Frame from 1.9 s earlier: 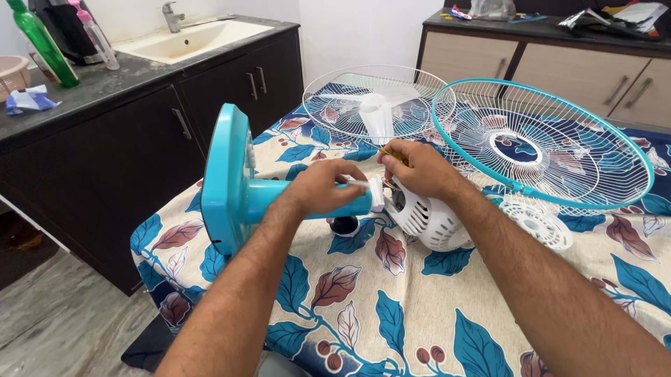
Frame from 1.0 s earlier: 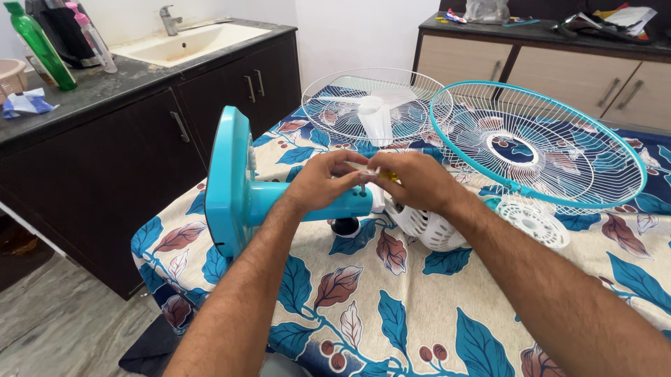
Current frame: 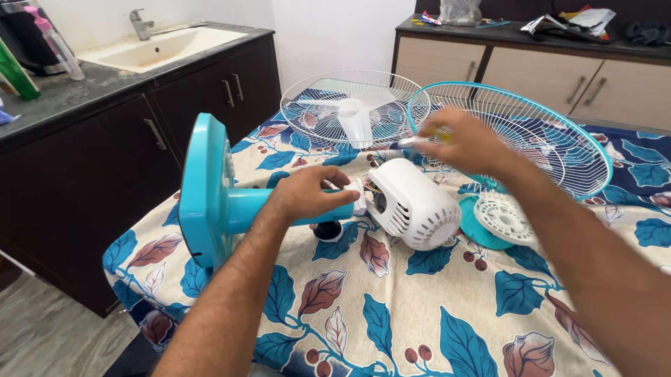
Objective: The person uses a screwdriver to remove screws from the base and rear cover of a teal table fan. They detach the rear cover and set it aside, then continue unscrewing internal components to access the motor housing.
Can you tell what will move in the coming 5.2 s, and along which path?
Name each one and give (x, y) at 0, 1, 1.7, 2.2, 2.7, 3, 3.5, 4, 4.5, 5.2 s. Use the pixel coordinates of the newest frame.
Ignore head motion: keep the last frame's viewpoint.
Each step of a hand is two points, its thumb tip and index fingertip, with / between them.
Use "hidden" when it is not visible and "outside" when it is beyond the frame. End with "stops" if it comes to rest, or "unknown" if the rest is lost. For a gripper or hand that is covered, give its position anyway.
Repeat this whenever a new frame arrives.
yellow screwdriver: (442, 134) hidden (368, 158) (363, 162) (359, 159) (352, 175) (354, 158) (346, 150) (353, 152) (347, 156)
left hand: (356, 198)/(344, 185) (334, 194)/(343, 182) (345, 220)/(327, 190) (344, 219)/(327, 190) (347, 159)/(348, 136) (369, 150)/(366, 141) (369, 145)/(357, 142) (360, 149)/(352, 143) (375, 151)/(350, 150) (370, 157)/(341, 157)
right hand: (415, 148)/(422, 138) (458, 152)/(445, 146) (362, 155)/(361, 155) (358, 163)/(359, 160) (351, 165)/(353, 163) (353, 168)/(354, 169) (354, 170)/(351, 181) (348, 176)/(347, 180) (349, 179)/(347, 183) (343, 186)/(346, 190)

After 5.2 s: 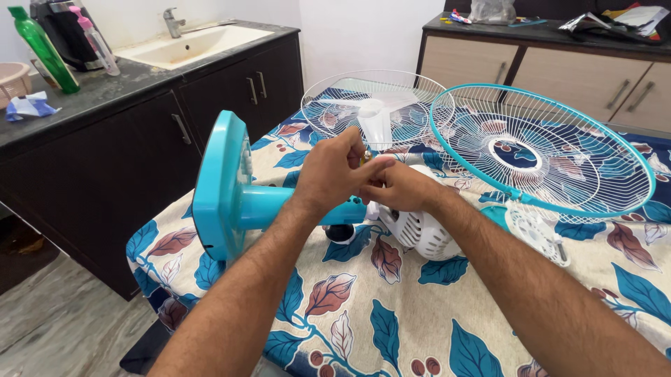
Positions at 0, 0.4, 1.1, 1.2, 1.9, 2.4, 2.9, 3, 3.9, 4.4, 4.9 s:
yellow screwdriver: (364, 161) (363, 162) (363, 159) (362, 160) (364, 159) (364, 165) (365, 171) (362, 159) (364, 177) (367, 162) (367, 178)
left hand: (387, 164)/(357, 163) (386, 159)/(356, 164) (382, 159)/(356, 160) (383, 159)/(355, 160) (383, 159)/(359, 161) (383, 146)/(373, 150) (377, 149)/(365, 148) (380, 154)/(357, 149) (378, 151)/(376, 157) (378, 164)/(362, 159) (376, 156)/(370, 156)

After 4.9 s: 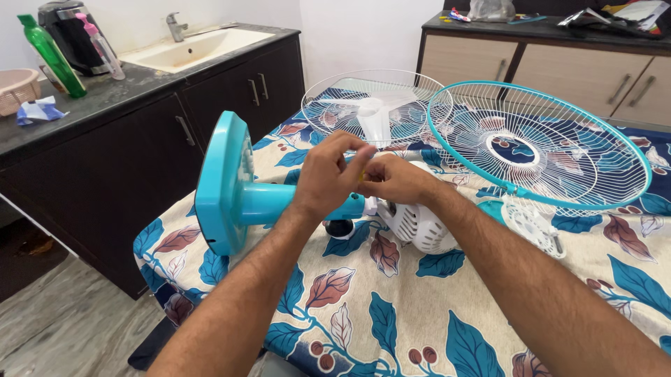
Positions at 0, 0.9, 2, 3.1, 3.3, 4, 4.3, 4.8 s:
teal fan base with stand: (238, 194) (238, 194) (244, 182) (238, 156) (238, 161) (236, 192) stops
white fan motor housing: (424, 222) (424, 222) (426, 215) (408, 195) (410, 206) (415, 210) (420, 215) (420, 215)
yellow screwdriver: (364, 173) (395, 138) (395, 141) (393, 184) (397, 179) (395, 150) (378, 157) (371, 159)
left hand: (372, 151)/(367, 152) (369, 175)/(355, 161) (347, 211)/(358, 179) (338, 193)/(343, 168) (338, 198)/(347, 168) (344, 216)/(334, 177) (350, 216)/(333, 188) (351, 216)/(334, 189)
right hand: (357, 188)/(361, 190) (381, 150)/(376, 153) (381, 141)/(385, 130) (389, 193)/(381, 179) (391, 184)/(397, 171) (396, 142)/(396, 143) (372, 157)/(373, 155) (365, 161)/(368, 159)

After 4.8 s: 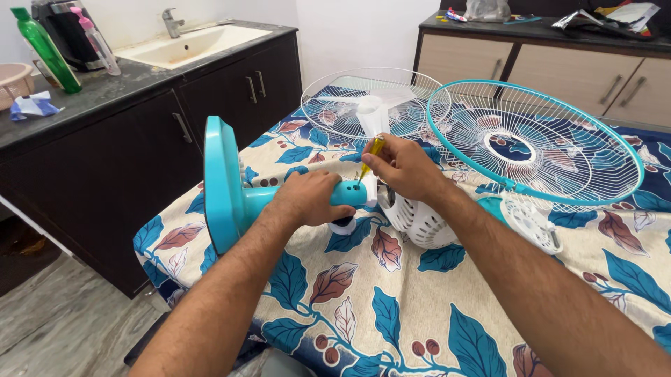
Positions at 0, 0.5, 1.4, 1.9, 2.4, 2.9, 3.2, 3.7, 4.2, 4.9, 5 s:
teal fan base with stand: (237, 194) (236, 193) (236, 193) (236, 193) (236, 193) (236, 193) (235, 188) (229, 170) (231, 171) (224, 181) (223, 182)
white fan motor housing: (421, 216) (421, 216) (421, 216) (421, 216) (421, 216) (421, 216) (421, 216) (424, 209) (424, 201) stops
yellow screwdriver: (371, 158) (364, 168) (364, 145) (366, 159) (365, 148) (372, 143) (389, 143) (368, 182) (358, 186) (352, 196) (355, 194)
left hand: (350, 216)/(333, 188) (378, 149)/(387, 133) (388, 144)/(358, 142) (379, 137)/(370, 134) (386, 145)/(357, 141) (377, 150)/(357, 149) (325, 229)/(322, 184) (325, 201)/(331, 169) (327, 205)/(329, 171) (334, 204)/(346, 168) (337, 202)/(347, 171)
right hand: (365, 160)/(368, 158) (366, 160)/(365, 161) (357, 169)/(358, 169) (356, 172)/(358, 171) (356, 177)/(364, 177) (360, 170)/(365, 171) (369, 155)/(367, 151) (362, 197)/(354, 172) (359, 197)/(356, 171) (353, 192)/(353, 167) (352, 203)/(357, 169)

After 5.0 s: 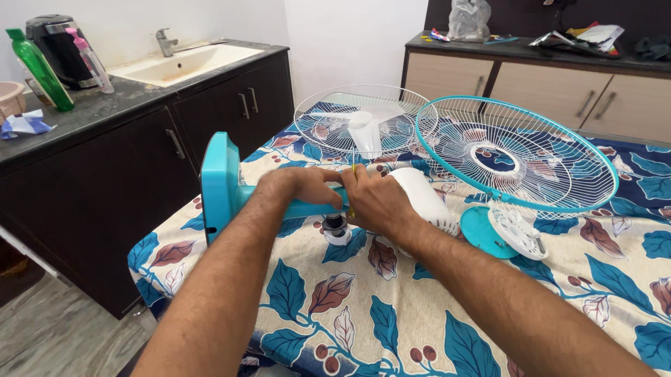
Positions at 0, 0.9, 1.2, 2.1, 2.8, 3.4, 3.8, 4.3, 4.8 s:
teal fan base with stand: (226, 192) (242, 191) (241, 170) (247, 161) (246, 162) (246, 166) (245, 181) (236, 213) (236, 213)
white fan motor housing: (417, 204) (421, 212) (416, 219) (414, 209) stops
yellow screwdriver: (351, 203) (360, 199) (387, 163) (354, 218) (356, 219) (354, 216) (355, 217) (381, 198) (413, 175)
left hand: (334, 211)/(343, 181) (340, 213)/(349, 176) (336, 200)/(343, 182) (337, 201)/(348, 171) (336, 202)/(346, 173) (335, 204)/(348, 173) (350, 175)/(349, 174) (355, 168)/(345, 164) (373, 167)/(375, 157)
right hand: (349, 211)/(353, 178) (353, 214)/(360, 177) (364, 162)/(371, 153) (356, 230)/(358, 208) (356, 232)/(359, 209) (354, 228)/(358, 203) (355, 229)/(358, 203) (357, 242)/(356, 223) (397, 175)/(405, 157)

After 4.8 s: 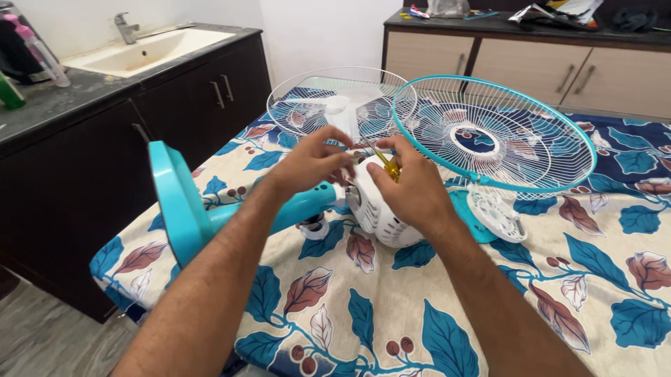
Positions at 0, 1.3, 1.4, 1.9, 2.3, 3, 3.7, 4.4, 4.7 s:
teal fan base with stand: (197, 216) (194, 207) (191, 204) (163, 187) (169, 179) (175, 220) (228, 156) (236, 155) (236, 155)
white fan motor housing: (386, 205) (384, 193) (384, 192) (384, 191) (381, 192) (382, 200) stops
yellow screwdriver: (387, 164) (362, 176) (367, 174) (368, 175) (363, 178) (368, 186) (380, 181) (425, 172) (399, 188)
left hand: (346, 158)/(349, 147) (316, 223)/(311, 187) (311, 223)/(311, 185) (288, 215)/(297, 175) (284, 210)/(300, 175) (310, 234)/(297, 198) (304, 215)/(321, 178) (335, 204)/(336, 182) (336, 193)/(325, 179)
right hand: (369, 166)/(378, 146) (352, 198)/(374, 184) (355, 201)/(377, 184) (362, 194)/(377, 185) (361, 192)/(374, 188) (366, 191)/(370, 186) (377, 185)/(380, 179) (406, 174)/(422, 171) (365, 216)/(413, 179)

